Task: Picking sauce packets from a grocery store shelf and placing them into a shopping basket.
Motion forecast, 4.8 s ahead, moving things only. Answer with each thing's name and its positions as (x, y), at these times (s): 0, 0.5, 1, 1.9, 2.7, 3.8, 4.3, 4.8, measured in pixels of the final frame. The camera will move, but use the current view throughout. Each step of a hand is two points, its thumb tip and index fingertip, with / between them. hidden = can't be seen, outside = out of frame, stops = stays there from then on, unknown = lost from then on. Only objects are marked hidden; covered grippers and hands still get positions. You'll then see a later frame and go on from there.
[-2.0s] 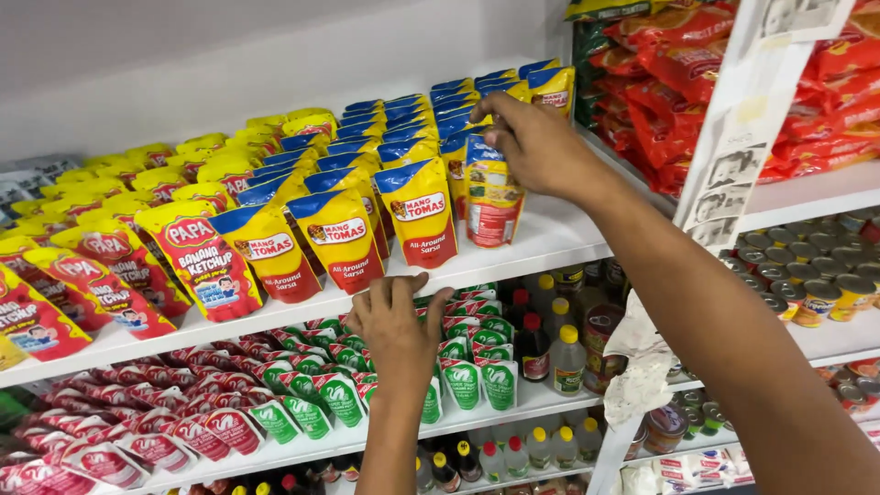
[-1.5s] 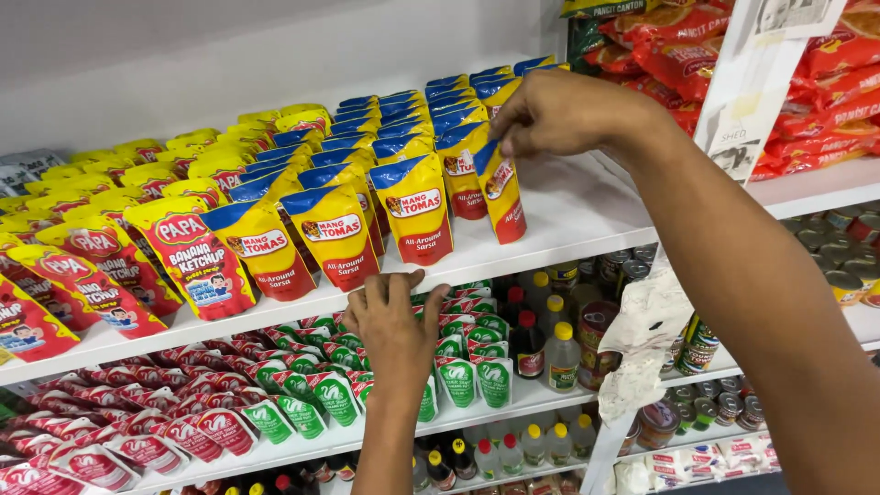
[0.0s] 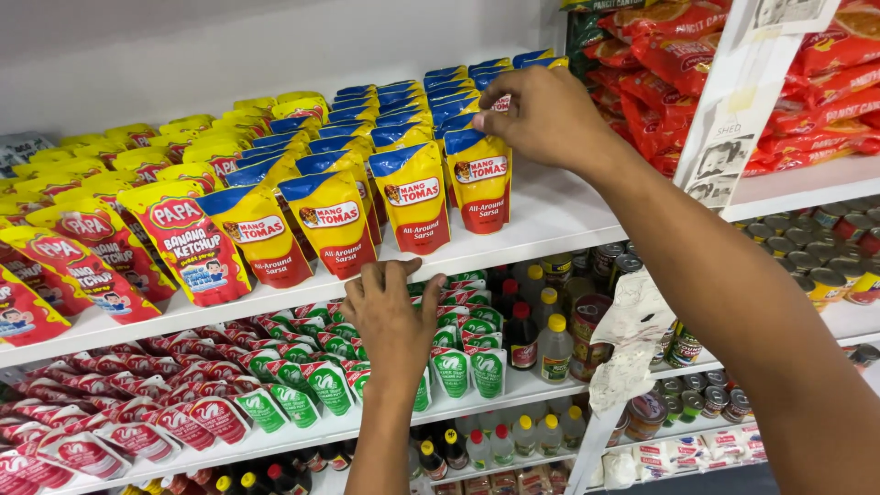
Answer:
yellow Mang Tomas sauce pouch: (480, 179) (475, 213) stops
yellow Mang Tomas sauce pouch: hidden hidden outside outside outside outside outside (548, 395)
yellow Mang Tomas sauce pouch: hidden hidden hidden outside outside outside (436, 488) (404, 356)
left hand: (441, 281)/(413, 270) (368, 404)/(362, 399) outside outside outside outside (452, 490)/(443, 487) (416, 350)/(406, 335)
right hand: (478, 126)/(488, 107) (432, 397)/(450, 396) outside outside outside outside (513, 477)/(510, 479) (579, 371)/(572, 366)

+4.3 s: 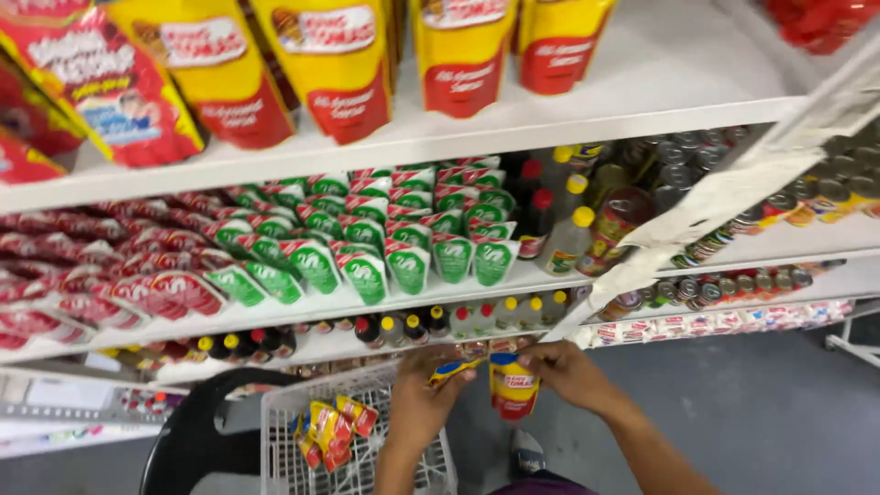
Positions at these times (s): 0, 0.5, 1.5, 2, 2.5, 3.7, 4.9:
yellow Mang Tomas sauce pouch: (514, 385) (681, 300) outside outside outside outside hidden
yellow Mang Tomas sauce pouch: (451, 371) (456, 231) (460, 204) (458, 213) (464, 214) (468, 222) (594, 242)
left hand: (469, 375)/(457, 370) (472, 225)/(463, 202) (482, 206)/(450, 202) (481, 209)/(446, 202) (479, 215)/(455, 206) (488, 223)/(454, 219) (529, 226)/(504, 270)
right hand: (525, 360)/(519, 360) (674, 266)/(661, 258) outside outside outside outside (701, 200)/(645, 183)

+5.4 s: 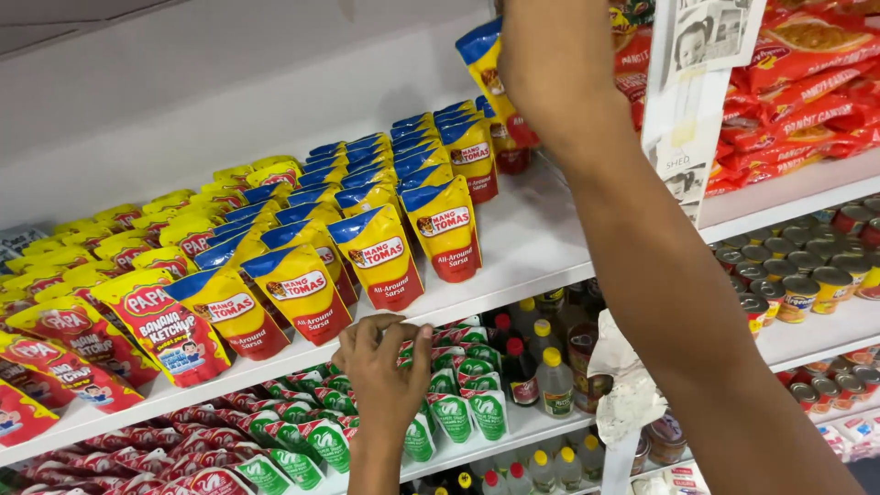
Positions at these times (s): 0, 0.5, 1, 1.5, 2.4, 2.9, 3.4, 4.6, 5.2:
yellow Mang Tomas sauce pouch: (495, 80) (512, 122) (521, 131) (515, 133) (506, 133) (509, 137) (436, 172) hidden hidden
left hand: (429, 329)/(417, 333) (421, 320)/(412, 331) (420, 321)/(412, 331) (420, 319)/(411, 330) (425, 319)/(413, 332) (426, 322)/(413, 333) (395, 370)/(383, 359) outside outside
right hand: (521, 22)/(516, 13) (531, 47)/(525, 42) (537, 81)/(535, 78) (522, 94)/(529, 84) (518, 99)/(519, 90) (521, 91)/(516, 78) (452, 149)/(444, 140) outside outside

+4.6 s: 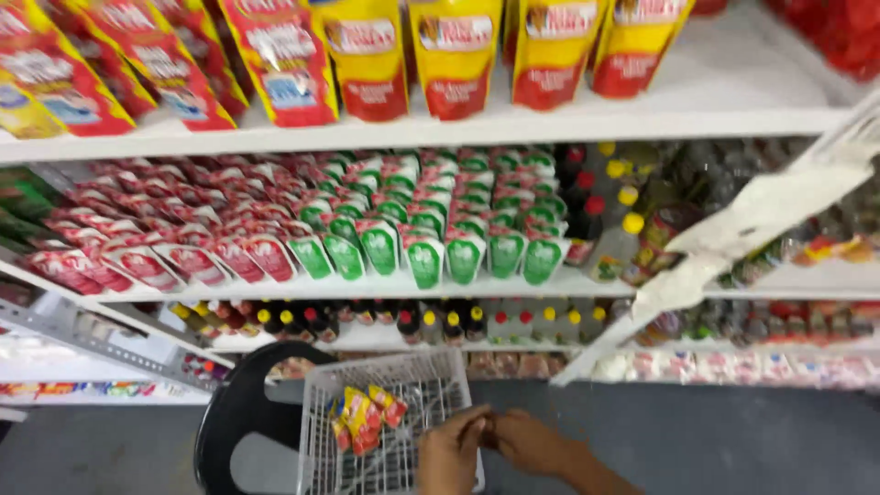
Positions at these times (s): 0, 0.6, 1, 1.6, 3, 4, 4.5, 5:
yellow Mang Tomas sauce pouch: (386, 404) (386, 404) (386, 404) (400, 395) (427, 430) (626, 467) (622, 431) (635, 347)
yellow Mang Tomas sauce pouch: (360, 412) (360, 412) (360, 412) (384, 406) (382, 414) (554, 452) (551, 424) (558, 371)
left hand: (481, 427)/(482, 411) (417, 436)/(416, 437) (386, 420)/(378, 435) (381, 418)/(360, 429) (370, 426)/(369, 414) (574, 468)/(571, 442) (571, 438)/(570, 422) (574, 381)/(572, 365)
right hand: (490, 443)/(487, 447) (444, 432)/(461, 434) (423, 418)/(419, 414) (406, 417)/(413, 408) (434, 438)/(433, 422) (627, 445)/(617, 432) (606, 405)/(601, 401) (621, 336)/(619, 334)

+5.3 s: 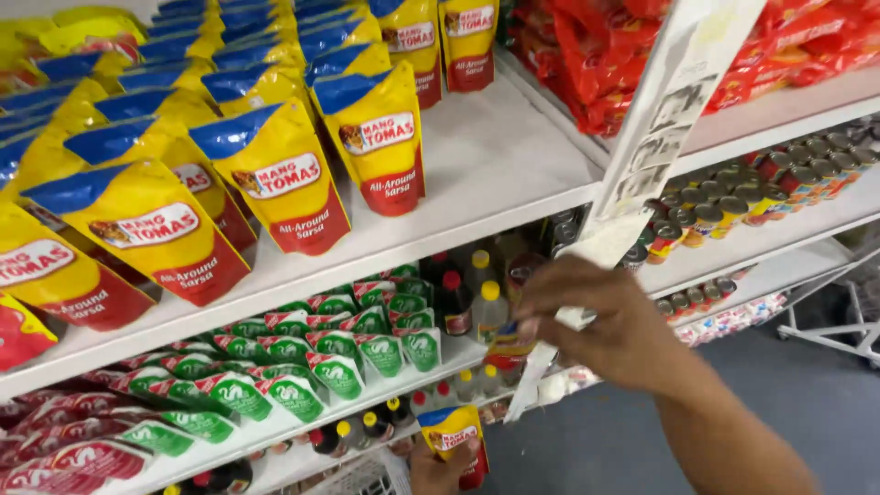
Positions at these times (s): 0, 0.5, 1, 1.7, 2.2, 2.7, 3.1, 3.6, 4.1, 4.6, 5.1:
yellow Mang Tomas sauce pouch: (509, 344) (605, 118) (568, 69) (534, 51) (521, 86) (524, 91) (614, 57) (614, 57) (614, 57) hidden hidden
yellow Mang Tomas sauce pouch: (455, 443) (438, 399) (435, 283) (455, 262) (459, 274) (457, 277) (450, 281) (464, 285) (504, 157) (462, 111) (445, 99)
left hand: (472, 445)/(463, 420) (450, 400)/(439, 381) (485, 301)/(449, 284) (503, 281)/(472, 243) (506, 292)/(477, 257) (504, 291)/(475, 259) (502, 288)/(466, 258) (510, 279)/(488, 265) (526, 257)/(493, 240) (521, 280)/(507, 279) (502, 278)/(481, 262)
right hand: (527, 330)/(523, 313) (487, 32)/(488, 9) (458, 1)/outside (442, 0)/outside (432, 23)/(412, 14) (435, 30)/(422, 18) outside (551, 271)/(513, 232) (568, 73)/(538, 57) (482, 40)/(461, 36) (462, 35)/(441, 29)

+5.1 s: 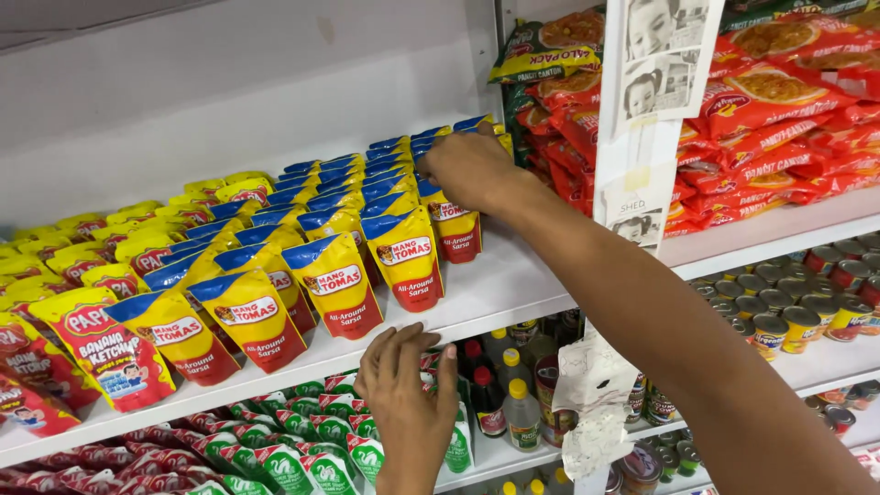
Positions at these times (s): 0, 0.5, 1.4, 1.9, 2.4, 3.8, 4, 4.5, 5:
yellow Mang Tomas sauce pouch: (452, 217) (448, 221) (428, 223) (428, 223) hidden hidden hidden hidden hidden
left hand: (450, 352)/(433, 338) (449, 351)/(435, 341) (452, 362)/(439, 352) (385, 470)/(399, 487) outside outside outside outside outside
right hand: (437, 180)/(426, 177) (434, 185)/(424, 183) (499, 213)/(467, 175) (401, 453)/(408, 450) outside outside outside outside outside

